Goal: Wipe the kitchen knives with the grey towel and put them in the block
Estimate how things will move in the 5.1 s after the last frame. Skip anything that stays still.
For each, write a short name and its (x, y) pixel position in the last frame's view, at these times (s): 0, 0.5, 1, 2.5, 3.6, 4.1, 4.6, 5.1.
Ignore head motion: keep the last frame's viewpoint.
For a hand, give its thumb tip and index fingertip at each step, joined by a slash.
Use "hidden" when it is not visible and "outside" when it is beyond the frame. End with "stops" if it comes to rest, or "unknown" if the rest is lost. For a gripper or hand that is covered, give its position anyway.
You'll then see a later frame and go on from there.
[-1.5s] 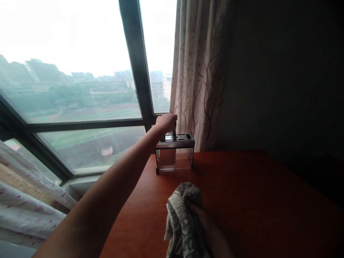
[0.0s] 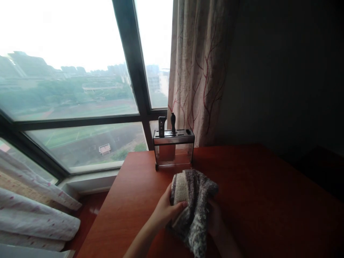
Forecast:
grey patterned towel: (192, 206) (187, 204) (187, 202) (189, 203) (189, 204) (193, 206) (192, 209) (194, 187)
left hand: (186, 204)/(180, 181) (169, 199)/(165, 184) (178, 216)/(180, 200) (178, 229)/(185, 220) (178, 233)/(186, 219) (170, 203)/(172, 200) (167, 187)/(166, 178) (146, 143)/(144, 140)
right hand: (203, 194)/(194, 200) (203, 185)/(208, 177) (201, 206)/(205, 189) (210, 204)/(208, 200) (209, 219)/(210, 213) (216, 212)/(214, 211) (209, 210)/(209, 195) (241, 151)/(238, 147)

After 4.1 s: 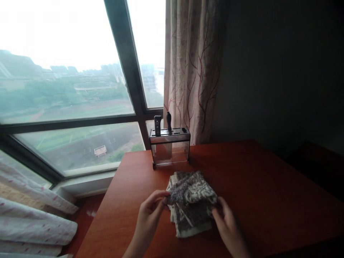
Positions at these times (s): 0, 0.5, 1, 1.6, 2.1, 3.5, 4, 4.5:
grey patterned towel: (190, 202) (189, 204) (191, 185) (193, 150) (191, 157) (194, 178) (181, 160) (206, 160)
left hand: (168, 200)/(169, 197) (164, 184)/(163, 176) (142, 143)/(141, 140) (137, 125)/(134, 121) (139, 121)/(136, 121) (191, 129)/(188, 126) (171, 122)/(167, 119) (172, 124)/(169, 122)
right hand: (212, 207)/(210, 205) (206, 205)/(206, 190) (233, 147)/(231, 143) (249, 117)/(246, 123) (245, 115)/(243, 113) (210, 136)/(206, 127) (206, 146)/(206, 148) (230, 124)/(232, 106)

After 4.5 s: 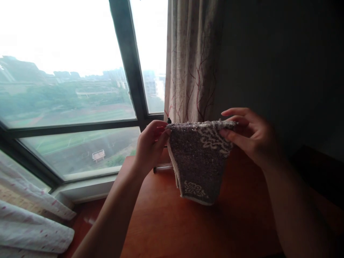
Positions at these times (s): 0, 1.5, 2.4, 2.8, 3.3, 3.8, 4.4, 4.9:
grey patterned towel: (199, 161) (196, 195) (225, 190) stops
clear knife block with metal top: (163, 165) (163, 165) (163, 165) (163, 165) (177, 150) (203, 149) stops
small black-handled knife: (169, 120) (169, 120) (169, 120) (169, 120) (177, 132) (202, 131) (206, 130) (207, 129)
left hand: (173, 131)/(170, 129) (180, 200)/(185, 197) (167, 196)/(170, 186) (160, 160)/(150, 148) (168, 160)/(160, 146) (195, 161)/(188, 144) (193, 173)/(191, 159) (182, 192)/(184, 180)
right hand: (221, 132)/(223, 117) (198, 194)/(197, 182) (211, 188)/(210, 178) (194, 151)/(194, 143) (196, 142)/(196, 137) (222, 140)/(221, 137) (217, 154)/(216, 150) (179, 181)/(177, 187)

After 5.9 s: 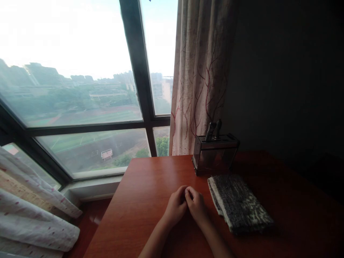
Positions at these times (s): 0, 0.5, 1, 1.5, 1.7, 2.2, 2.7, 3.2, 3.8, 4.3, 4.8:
left hand: (188, 198)/(191, 190) (187, 198)/(192, 191) (188, 197)/(192, 190) (188, 196)/(191, 191) (187, 196)/(191, 190) (186, 197)/(190, 189) (186, 194)/(190, 189) (187, 195)/(191, 191) (187, 191)/(191, 189) stops

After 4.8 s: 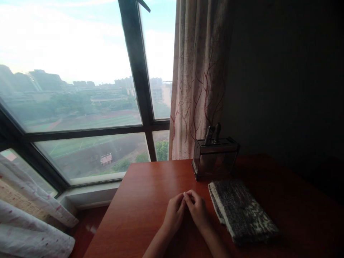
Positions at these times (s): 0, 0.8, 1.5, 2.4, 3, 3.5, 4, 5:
left hand: (187, 196)/(193, 198) (188, 198)/(189, 207) (188, 199)/(189, 205) (187, 199)/(187, 203) (185, 199)/(187, 205) (189, 199)/(188, 211) (189, 199)/(187, 212) (188, 202)/(184, 209)

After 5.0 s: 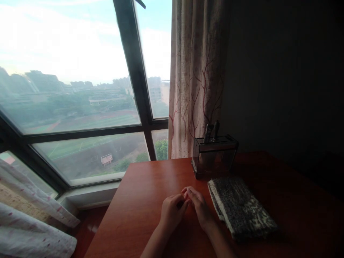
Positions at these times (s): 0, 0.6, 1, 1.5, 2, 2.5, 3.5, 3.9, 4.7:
grey patterned towel: (240, 208) (240, 208) (240, 208) (240, 208) (240, 208) (240, 208) (154, 217) (133, 217) (131, 216)
left hand: (187, 200)/(184, 207) (185, 199)/(185, 208) (186, 198)/(186, 207) (187, 199)/(187, 207) (187, 199)/(188, 206) (188, 201)/(186, 212) (173, 212)/(177, 195) (153, 214)/(156, 197) (203, 164)/(195, 147)
right hand: (189, 190)/(186, 198) (188, 190)/(184, 199) (187, 190)/(183, 198) (186, 191)/(185, 200) (185, 193)/(184, 200) (201, 196)/(202, 185) (176, 211)/(175, 196) (188, 207)/(189, 191) (235, 153)/(237, 143)

